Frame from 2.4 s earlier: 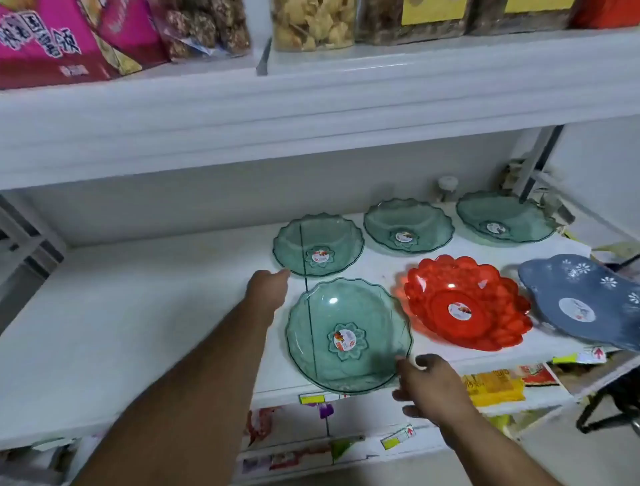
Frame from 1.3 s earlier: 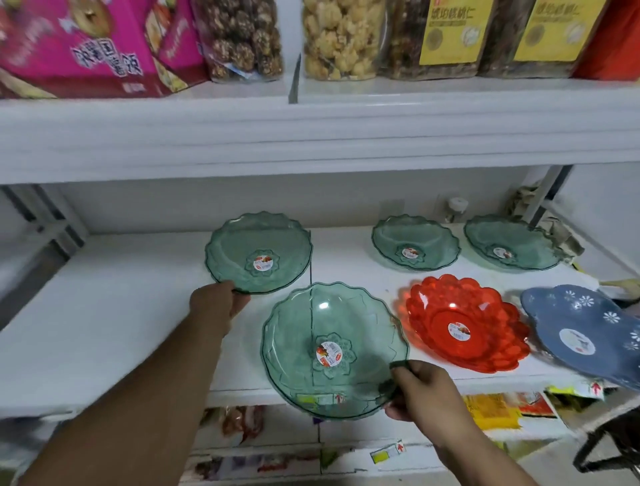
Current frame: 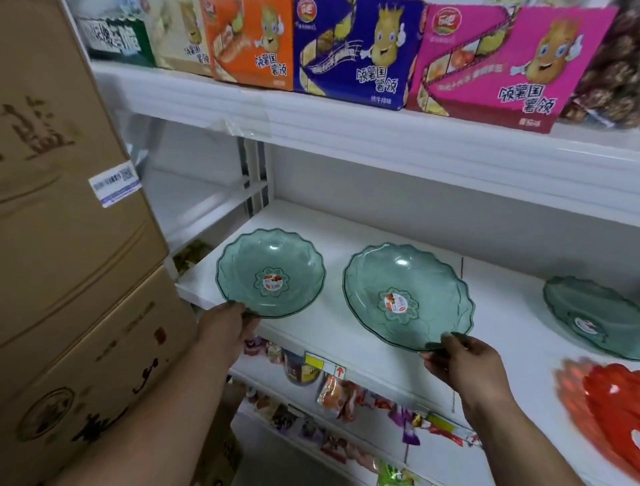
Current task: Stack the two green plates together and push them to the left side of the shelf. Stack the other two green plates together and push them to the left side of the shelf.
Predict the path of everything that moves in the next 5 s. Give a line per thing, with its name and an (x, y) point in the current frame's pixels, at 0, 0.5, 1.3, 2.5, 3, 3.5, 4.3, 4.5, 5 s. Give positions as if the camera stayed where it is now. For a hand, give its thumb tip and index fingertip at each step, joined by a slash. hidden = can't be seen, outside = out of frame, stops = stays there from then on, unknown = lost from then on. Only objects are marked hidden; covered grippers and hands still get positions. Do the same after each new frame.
translucent green scalloped plate: (271, 273) (281, 257) (283, 223) (284, 218) (290, 220) stops
translucent green scalloped plate: (408, 297) (401, 270) (368, 240) (288, 216) stops
left hand: (248, 308)/(253, 306) (260, 287)/(264, 285) (267, 240)/(268, 239) (268, 239)/(260, 225) (264, 238)/(253, 227) (346, 262)/(336, 241) (528, 337)/(520, 303) (598, 371)/(584, 329) outside
right hand: (445, 336)/(438, 338) (439, 299)/(428, 300) (387, 260)/(381, 262) (303, 222)/(301, 231) (320, 231)/(318, 239) (361, 269)/(374, 250) (553, 362)/(583, 349) (634, 398)/outside outside

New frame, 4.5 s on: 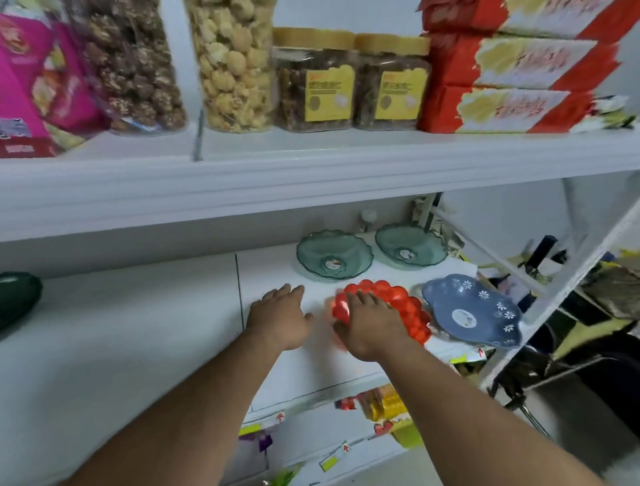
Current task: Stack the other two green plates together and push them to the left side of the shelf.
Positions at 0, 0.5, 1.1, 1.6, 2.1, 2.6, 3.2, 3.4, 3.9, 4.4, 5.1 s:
translucent green scalloped plate: (334, 255) (334, 255) (334, 255) (334, 255) (336, 255) (322, 259) (285, 332) (250, 362) (121, 387) (104, 338) (122, 298)
translucent green scalloped plate: (411, 246) (411, 246) (411, 246) (411, 246) (412, 243) (405, 244) (382, 273) (360, 283) (286, 299) (252, 278) (233, 265)
left hand: (312, 311)/(301, 281) (404, 315)/(380, 288) (388, 279)/(368, 261) (336, 271)/(330, 275) (331, 278)/(334, 271) (321, 284)/(321, 277) (284, 395)/(287, 381) (242, 441)/(249, 427) (81, 476)/(92, 461) (76, 396)/(79, 384) (95, 328)/(98, 329)
right hand: (334, 317)/(350, 289) (433, 310)/(437, 288) (438, 275)/(445, 270) (440, 252)/(435, 252) (433, 258)/(434, 253) (435, 258)/(434, 256) (421, 296)/(418, 291) (404, 304)/(399, 301) (326, 330)/(321, 321) (289, 301)/(284, 296) (258, 289)/(254, 287)

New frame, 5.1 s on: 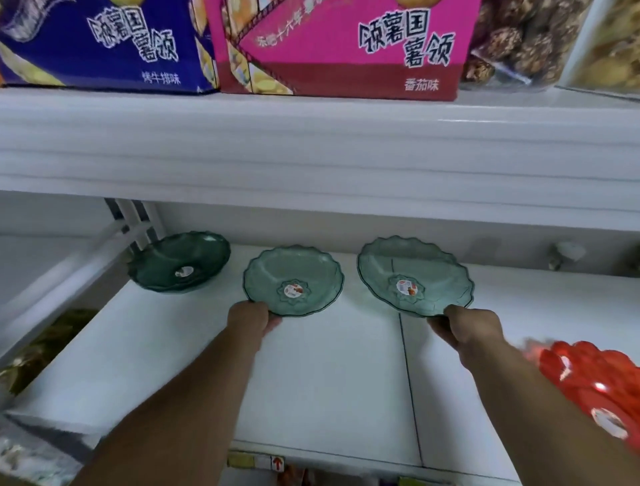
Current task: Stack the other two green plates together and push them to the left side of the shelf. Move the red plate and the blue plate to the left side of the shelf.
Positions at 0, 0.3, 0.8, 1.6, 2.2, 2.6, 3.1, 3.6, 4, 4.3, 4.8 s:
translucent green scalloped plate: (415, 277) (394, 268) (316, 254) (298, 266) stops
red scalloped plate: (600, 396) (600, 396) (600, 396) (600, 396) (600, 396) (600, 396) (600, 396) (600, 396) (599, 406) (595, 406) (572, 434)
left hand: (273, 305)/(274, 306) (276, 298)/(278, 296) (257, 308)/(261, 293) (290, 321)/(287, 300) (399, 345)/(377, 317) (485, 383)/(449, 336) outside/(621, 411) outside outside outside outside
right hand: (449, 316)/(444, 312) (424, 306)/(418, 303) (342, 284)/(338, 279) (337, 293)/(340, 298) (428, 348)/(428, 312) (521, 400)/(510, 348) outside outside outside outside outside

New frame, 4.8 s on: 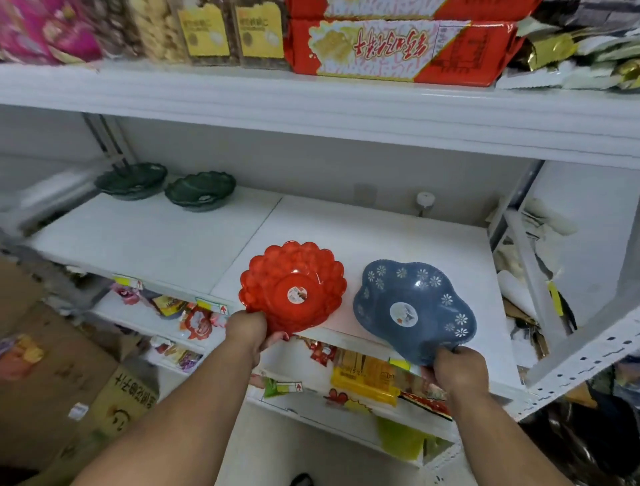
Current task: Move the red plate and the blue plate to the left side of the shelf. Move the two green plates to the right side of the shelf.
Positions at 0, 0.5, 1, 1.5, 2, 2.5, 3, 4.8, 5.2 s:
red scalloped plate: (293, 287) (174, 294) (81, 290) (70, 252) (70, 229) (73, 225) (77, 226) (48, 199) (48, 199)
blue flower-patterned plate: (412, 310) (314, 291) (234, 278) (201, 253) (186, 248) (171, 246) stops
left hand: (264, 320)/(269, 314) (134, 339)/(138, 330) (29, 335)/(25, 330) (32, 284)/(40, 283) (41, 248)/(44, 249) (43, 236)/(48, 235) (42, 239)/(51, 241) unknown
right hand: (434, 354)/(428, 358) (335, 326)/(326, 336) (232, 312)/(231, 316) (197, 269)/(190, 274) (173, 258)/(169, 266) (147, 255)/(147, 264) (145, 261)/(139, 263) (194, 200)/(190, 199) (199, 204)/(196, 206)

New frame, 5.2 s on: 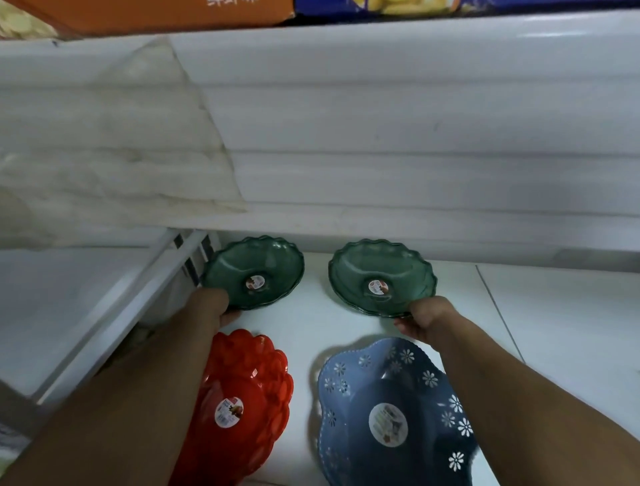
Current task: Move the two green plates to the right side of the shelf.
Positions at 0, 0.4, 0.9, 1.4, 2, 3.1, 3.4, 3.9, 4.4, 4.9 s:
translucent green scalloped plate: hidden (259, 273) (329, 275) (411, 291) (562, 317) (625, 330) (625, 320) (624, 311) (634, 310) outside
translucent green scalloped plate: hidden (259, 270) (331, 272) (414, 288) (567, 314) (627, 326) (627, 317) (625, 307) (635, 306) outside
translucent green scalloped plate: (382, 281) (395, 280) (532, 295) outside outside outside outside outside outside outside
translucent green scalloped plate: (382, 278) (395, 277) (534, 291) outside outside outside outside outside outside outside
right hand: (407, 310)/(399, 313) (429, 308)/(424, 305) (588, 335)/(579, 334) outside outside outside outside outside outside outside

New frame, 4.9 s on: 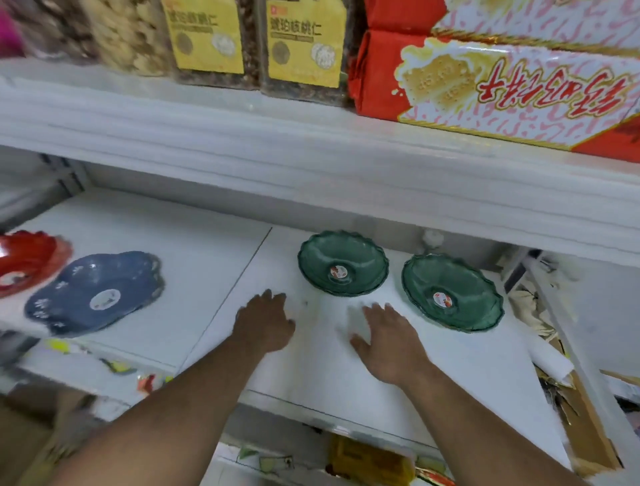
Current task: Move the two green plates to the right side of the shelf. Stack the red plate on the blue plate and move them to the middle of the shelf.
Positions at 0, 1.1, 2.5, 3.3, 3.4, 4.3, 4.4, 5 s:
red scalloped plate: (22, 262) (22, 262) (28, 273) (81, 247) (100, 256) (126, 297) (127, 297) (174, 299)
blue flower-patterned plate: (96, 292) (96, 292) (119, 297) (128, 301) (127, 303) (105, 343) (105, 343) (144, 349)
left hand: (294, 316)/(280, 288) outside outside outside outside/(1, 251) (38, 269)/(45, 275) (42, 269)/(50, 277) (91, 262)/(103, 271)
right hand: (353, 333)/(368, 306) (61, 399)/(96, 344) (111, 283)/(112, 292) (132, 297)/(122, 300) (130, 297)/(121, 297) (135, 296)/(120, 301) (134, 295)/(117, 299) (173, 313)/(163, 316)

